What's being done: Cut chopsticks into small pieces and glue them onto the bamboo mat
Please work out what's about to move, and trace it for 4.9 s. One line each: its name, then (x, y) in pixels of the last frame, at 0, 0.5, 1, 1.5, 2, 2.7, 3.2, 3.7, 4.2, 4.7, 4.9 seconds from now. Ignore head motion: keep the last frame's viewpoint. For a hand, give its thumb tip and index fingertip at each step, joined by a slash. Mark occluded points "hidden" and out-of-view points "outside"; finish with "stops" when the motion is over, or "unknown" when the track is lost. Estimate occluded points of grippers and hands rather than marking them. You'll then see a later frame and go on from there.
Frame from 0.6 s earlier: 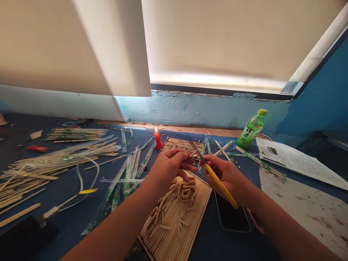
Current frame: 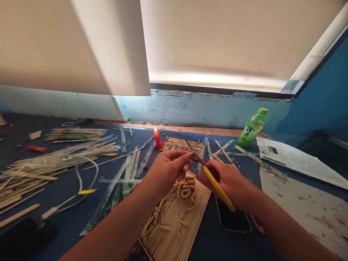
yellow and red scissors: (210, 174) (211, 174) (211, 175) (213, 175) (216, 163) (220, 167) (227, 157) (231, 157) (240, 160) stops
short chopstick piece: (194, 154) (195, 155) (194, 157) (195, 156) (196, 157) (182, 216) stops
clear plastic chopstick wrapper: (223, 151) (223, 151) (223, 151) (223, 151) (223, 151) hidden hidden hidden hidden (222, 158) (220, 157)
wooden chopstick: (223, 151) (223, 151) (223, 151) (223, 151) (223, 151) hidden hidden hidden hidden (222, 158) (220, 157)
wooden chopstick: (225, 152) (225, 152) (225, 152) (225, 152) (225, 152) hidden hidden hidden hidden (223, 159) (220, 157)
left hand: (196, 155)/(194, 158) (197, 157)/(195, 160) (196, 154)/(195, 159) (193, 159)/(195, 159) (198, 157)/(197, 160) (174, 219)/(180, 222) (183, 214)/(184, 215) (177, 217)/(187, 210) (191, 165)/(186, 174) (190, 160)/(185, 168) (194, 156)/(192, 155)
right hand: (200, 180)/(210, 179) (204, 177)/(208, 179) (203, 178)/(207, 179) (199, 179)/(207, 183) (206, 167)/(215, 174) (210, 163)/(217, 167) (224, 158)/(229, 150) (231, 158)/(233, 153) (225, 164)/(225, 164) (223, 159)/(224, 159) (217, 154)/(216, 156)

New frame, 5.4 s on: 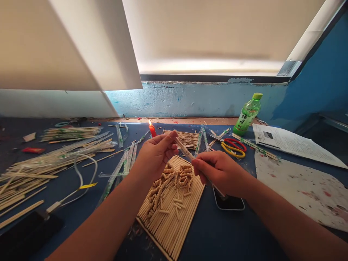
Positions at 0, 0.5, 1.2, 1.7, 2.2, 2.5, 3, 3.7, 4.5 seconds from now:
clear plastic chopstick wrapper: (197, 164) (185, 185) (175, 194) (187, 145) (161, 131) (158, 142) stops
wooden chopstick: (196, 162) (187, 178) (185, 178) (223, 129) (213, 131) (202, 145) (210, 140) (310, 150) (314, 168)
wooden chopstick: (197, 163) (188, 178) (186, 178) (223, 130) (213, 132) (202, 147) (203, 149) outside outside
left hand: (180, 132)/(178, 136) (200, 152)/(200, 157) (204, 157)/(201, 167) (187, 146)/(189, 157) (172, 135)/(173, 137) (189, 144)/(195, 154) (199, 157)/(202, 162) (259, 222)/(263, 233) (304, 247)/(282, 218)
right hand: (192, 162)/(198, 178) (200, 143)/(203, 157) (207, 142)/(204, 149) (250, 111)/(248, 118) (239, 116)/(237, 122) (227, 124)/(223, 129) (215, 132)/(208, 138) (302, 129)/(302, 155) (300, 151)/(304, 176)

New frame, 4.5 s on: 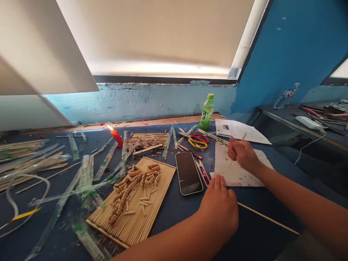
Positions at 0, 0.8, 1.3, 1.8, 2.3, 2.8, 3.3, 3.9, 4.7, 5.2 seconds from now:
wooden chopstick: (238, 149) (248, 160) (251, 157) (254, 156) (258, 155) (257, 155) (253, 154) (265, 153) (248, 153) (242, 155)
wooden chopstick: (262, 215) (263, 213) (262, 215) (263, 215) (264, 215) (263, 214) (263, 214) (264, 170) (253, 156) (245, 156)
left hand: (237, 206)/(229, 190) (235, 205)/(228, 193) (235, 205)/(228, 193) (236, 205)/(229, 193) (237, 206)/(228, 192) (237, 206)/(228, 191) (236, 205)/(228, 192) (230, 191)/(236, 188) (234, 199)/(238, 194) (249, 216)/(236, 189)
right hand: (231, 139)/(236, 156) (238, 153)/(244, 169) (241, 148)/(245, 166) (242, 148)/(246, 165) (244, 146)/(250, 165) (243, 146)/(250, 165) (240, 145)/(248, 163) (260, 144)/(268, 156) (243, 146)/(243, 153) (233, 148)/(238, 164)

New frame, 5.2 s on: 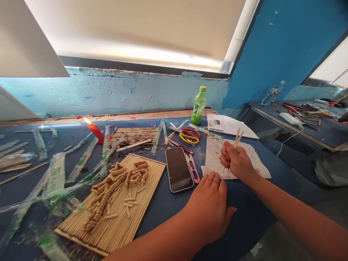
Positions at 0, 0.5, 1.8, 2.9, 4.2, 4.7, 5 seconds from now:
wooden chopstick: (233, 149) (226, 149) (231, 146) (224, 139) (230, 147) (230, 152) (235, 151)
wooden chopstick: (235, 150) (229, 149) (234, 146) (225, 140) (234, 147) (232, 154) (238, 153)
left hand: (238, 209)/(226, 183) (245, 227)/(226, 182) (244, 225)/(226, 182) (245, 227)/(226, 183) (246, 228)/(226, 182) stops
right hand: (225, 142)/(229, 158) (220, 142)/(225, 156) (222, 140)/(225, 154) (228, 132)/(217, 129) (227, 132)/(234, 147) (227, 140)/(233, 157) (235, 137)/(241, 153)

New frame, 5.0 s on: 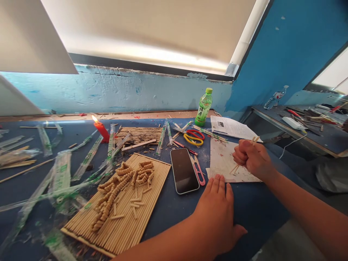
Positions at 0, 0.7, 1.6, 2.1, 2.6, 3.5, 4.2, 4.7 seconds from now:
wooden chopstick: (243, 154) (244, 157) (244, 158) (253, 154) (251, 162) (240, 165) (245, 159) (250, 152)
wooden chopstick: (246, 156) (247, 158) (246, 160) (255, 156) (254, 163) (243, 166) (247, 161) (252, 152)
left hand: (256, 232)/(232, 185) (255, 232)/(232, 185) (250, 227)/(232, 185) stops
right hand: (244, 141)/(249, 157) (244, 144)/(248, 161) (243, 147)/(244, 165) (256, 141)/(256, 159) (252, 151)/(251, 169) (244, 151)/(244, 169) (250, 146)/(249, 164) (254, 136)/(255, 153)

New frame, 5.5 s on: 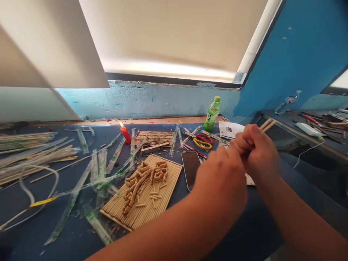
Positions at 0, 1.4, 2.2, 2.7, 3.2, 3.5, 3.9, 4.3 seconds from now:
wooden chopstick: (252, 138) (162, 135) (158, 140) (157, 139) (158, 138) (159, 138) (157, 137) (152, 136)
wooden chopstick: (255, 139) (163, 135) (170, 162) (163, 165) (163, 170) (165, 171) stops
short chopstick piece: hidden (148, 199) (148, 199) (148, 199) (148, 199) (146, 202) (144, 204) (161, 150)
left hand: (239, 171)/(235, 166) (167, 144)/(172, 146) (167, 144)/(167, 148) (166, 143)/(165, 147) (168, 145)/(167, 149) (168, 145)/(167, 150) (167, 143)/(166, 147) (163, 139)/(163, 145)
right hand: (251, 123)/(252, 145) (162, 161)/(164, 162) (179, 180)/(176, 175) (161, 194)/(160, 193) (156, 203)/(155, 207) (152, 212)/(149, 215) (152, 205)/(151, 207) (165, 153)/(170, 152)

